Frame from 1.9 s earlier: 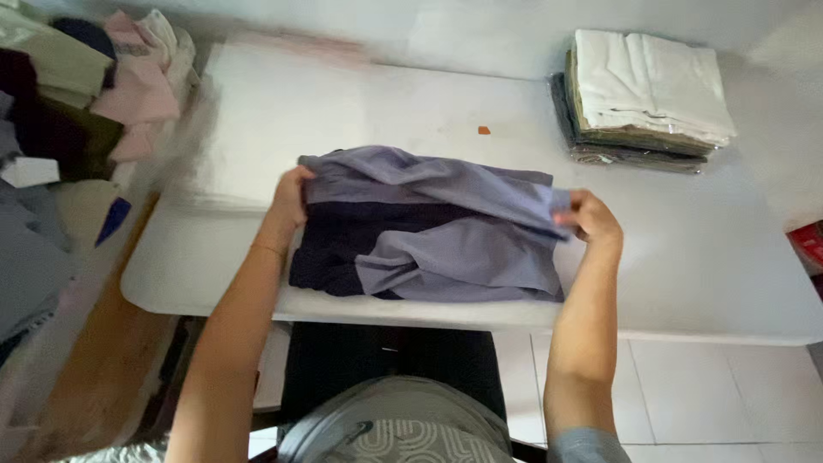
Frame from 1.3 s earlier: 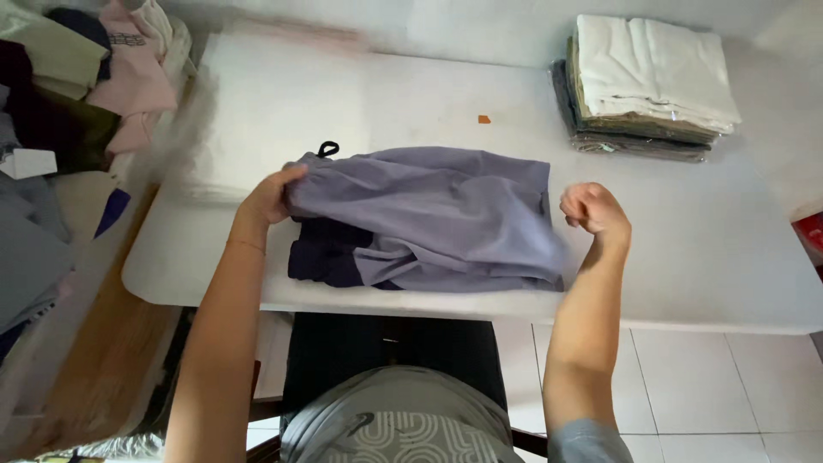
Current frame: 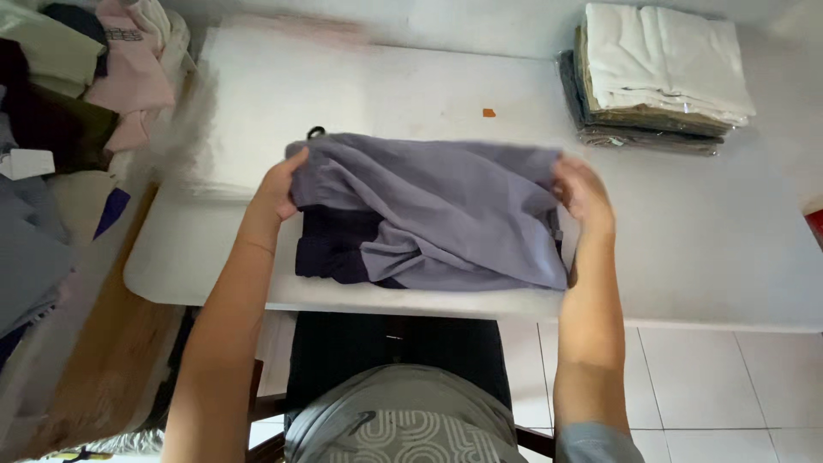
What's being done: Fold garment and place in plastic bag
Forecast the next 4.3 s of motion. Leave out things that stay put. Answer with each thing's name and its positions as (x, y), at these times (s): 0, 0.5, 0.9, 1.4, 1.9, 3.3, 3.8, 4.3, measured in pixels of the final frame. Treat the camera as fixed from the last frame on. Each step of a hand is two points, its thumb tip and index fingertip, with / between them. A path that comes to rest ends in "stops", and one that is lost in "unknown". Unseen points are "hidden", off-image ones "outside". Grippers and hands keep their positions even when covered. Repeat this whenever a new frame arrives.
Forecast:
left hand: (310, 148)/(320, 156) (322, 157)/(321, 167) (314, 168)/(312, 163) (314, 156)/(314, 153) (305, 156)/(312, 152) (308, 158)/(308, 155) (312, 173)/(298, 175) (323, 148)/(278, 138)
right hand: (551, 162)/(555, 154) (540, 188)/(553, 196) (585, 224)/(583, 219) (517, 169)/(523, 169) (548, 168)/(550, 170) (588, 159)/(592, 157) (578, 211)/(576, 197) (559, 167)/(574, 152)

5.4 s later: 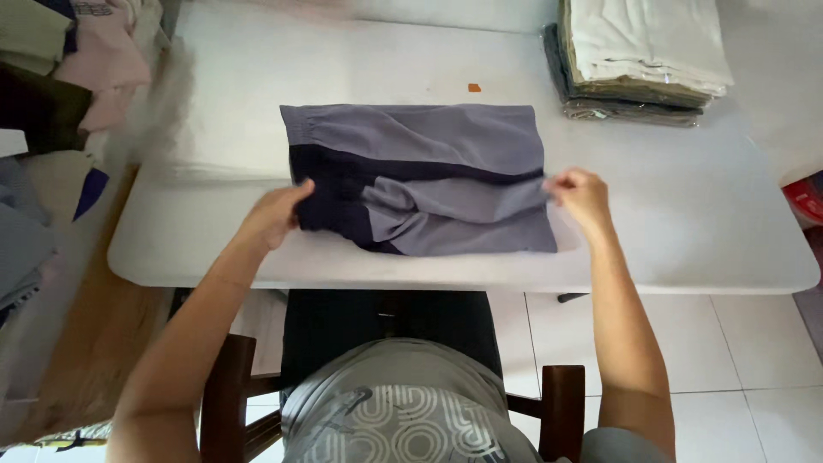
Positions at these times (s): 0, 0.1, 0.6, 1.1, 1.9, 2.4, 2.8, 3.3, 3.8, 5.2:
left hand: (316, 180)/(311, 192) (289, 165)/(296, 170) (321, 211)/(310, 217) (310, 159)/(297, 144) (313, 141)/(299, 108) (316, 147)/(304, 114) (318, 146)/(307, 114) (319, 149)/(309, 117) (317, 148)/(306, 117) (318, 220)/(294, 237)
right hand: (541, 185)/(549, 189) (572, 170)/(575, 170) (548, 246)/(557, 244) (523, 153)/(537, 159) (529, 125)/(552, 113) (499, 152)/(515, 130) (507, 155)/(520, 150) (531, 158)/(525, 151) (516, 111)/(520, 112) (528, 203)/(532, 198)

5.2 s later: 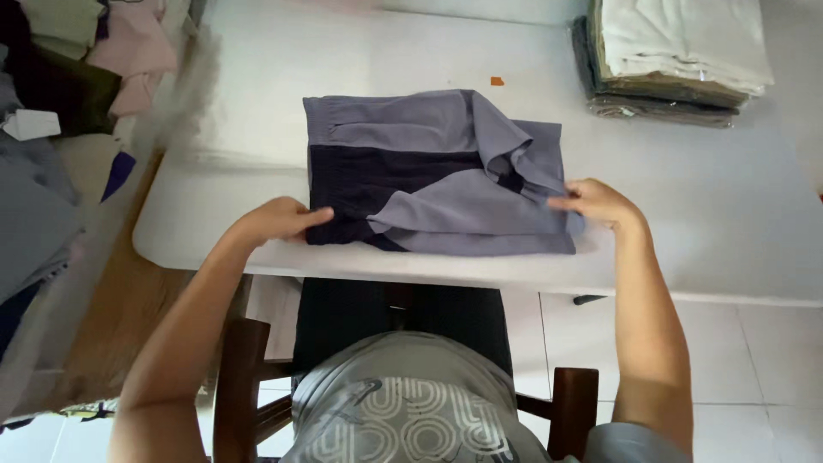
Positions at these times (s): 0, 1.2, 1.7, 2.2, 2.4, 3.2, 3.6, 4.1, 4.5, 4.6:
grey-purple shorts with navy panel: (437, 175) (429, 186) (425, 189) (427, 191) (428, 192) (426, 203) (423, 202) (427, 180) (440, 168) (437, 169)
left hand: (334, 212)/(309, 228) (316, 204)/(310, 206) (275, 164)/(279, 158) (308, 184)/(278, 173) (305, 209)/(287, 192) (304, 200)/(276, 188) (321, 127)/(298, 146) (318, 98)/(299, 79) (386, 166)/(380, 149) (398, 205)/(393, 173)
right hand: (548, 203)/(552, 198) (566, 243)/(571, 229) (595, 198)/(597, 189) (542, 249)/(560, 235) (547, 262)/(557, 233) (567, 248)/(569, 243) (532, 143)/(549, 149) (549, 125)/(560, 123) (508, 166)/(521, 135) (521, 171)/(522, 142)

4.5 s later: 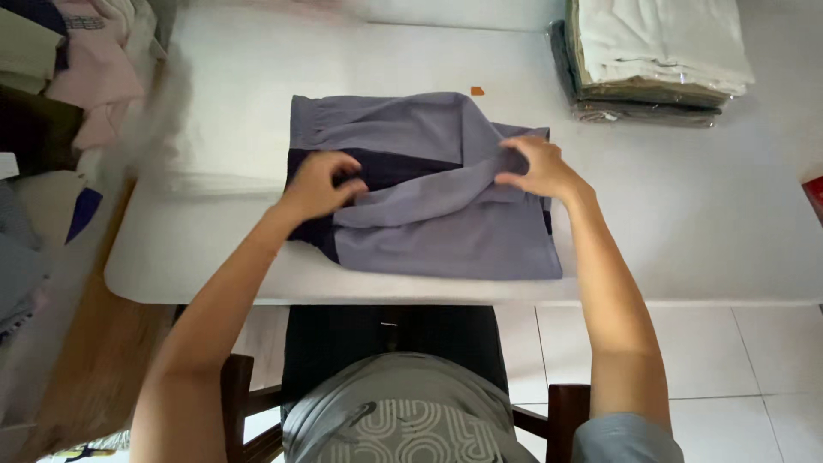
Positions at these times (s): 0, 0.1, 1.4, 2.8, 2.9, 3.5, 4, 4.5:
left hand: (367, 186)/(359, 169) (380, 227)/(374, 193) (524, 276)/(519, 269) (374, 236)/(386, 215) (376, 262)/(386, 235) (311, 205)/(277, 217) (298, 186)/(286, 194) (317, 187)/(295, 204)
right hand: (491, 180)/(504, 147) (505, 183)/(505, 153) (546, 134)/(552, 138) (549, 137)/(567, 131) (545, 145)/(563, 138) (522, 269)/(521, 256) (556, 278)/(552, 275) (531, 254)/(554, 255)

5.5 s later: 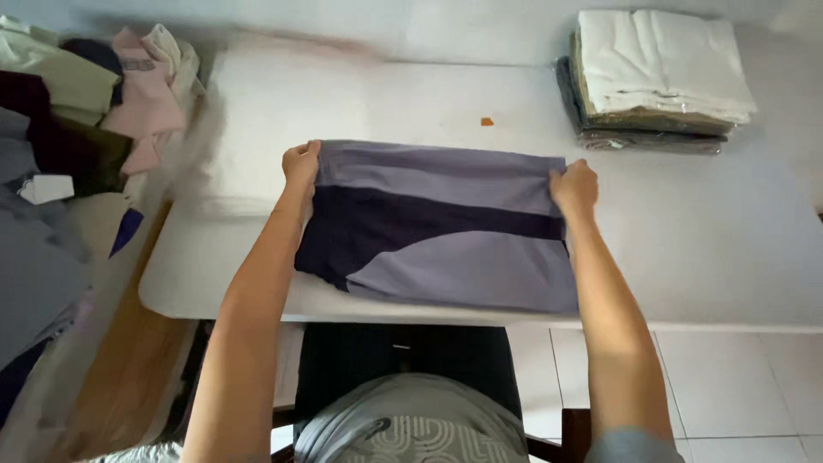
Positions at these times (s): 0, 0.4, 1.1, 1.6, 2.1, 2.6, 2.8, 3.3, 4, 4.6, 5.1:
left hand: (317, 141)/(308, 148) (409, 180)/(412, 168) (363, 148)/(354, 147) (371, 142)/(352, 146) (365, 152)/(360, 123) (369, 210)/(365, 184) (354, 253)/(356, 242) (329, 278)/(331, 273) (379, 205)/(383, 205) (384, 179)/(386, 167) (391, 172)/(387, 155)
right hand: (555, 173)/(572, 171) (405, 190)/(410, 175) (531, 173)/(558, 162) (548, 176)/(575, 166) (532, 164)/(566, 146) (523, 198)/(542, 182) (535, 223)/(551, 208) (552, 305)/(550, 304) (504, 248)/(505, 224) (483, 243)/(499, 225) (487, 175)/(511, 159)

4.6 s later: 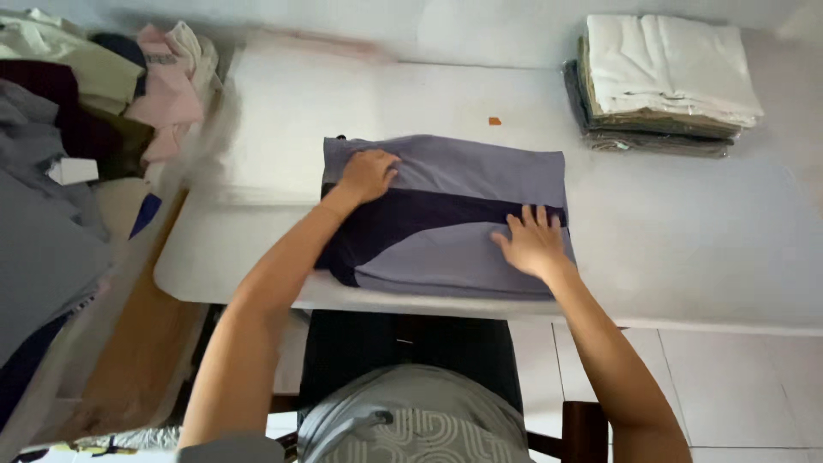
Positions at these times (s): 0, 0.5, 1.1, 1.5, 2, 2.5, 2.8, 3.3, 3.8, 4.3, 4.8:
left hand: (396, 170)/(398, 159) (403, 164)/(399, 148) (371, 137)/(363, 144) (367, 144)/(370, 133) (423, 171)/(424, 155) (419, 161)/(415, 146) (422, 167)/(415, 149) (372, 167)/(371, 149) (449, 291)/(463, 261) (426, 266)/(420, 268) (413, 259)/(432, 256)
right hand: (493, 234)/(509, 218) (498, 168)/(522, 153) (536, 175)/(557, 160) (535, 165)/(557, 158) (550, 171)/(564, 153) (550, 168)/(559, 153) (551, 159)/(572, 151) (507, 168)/(523, 153) (507, 170)/(523, 155) (470, 202)/(484, 191) (403, 289)/(407, 265)

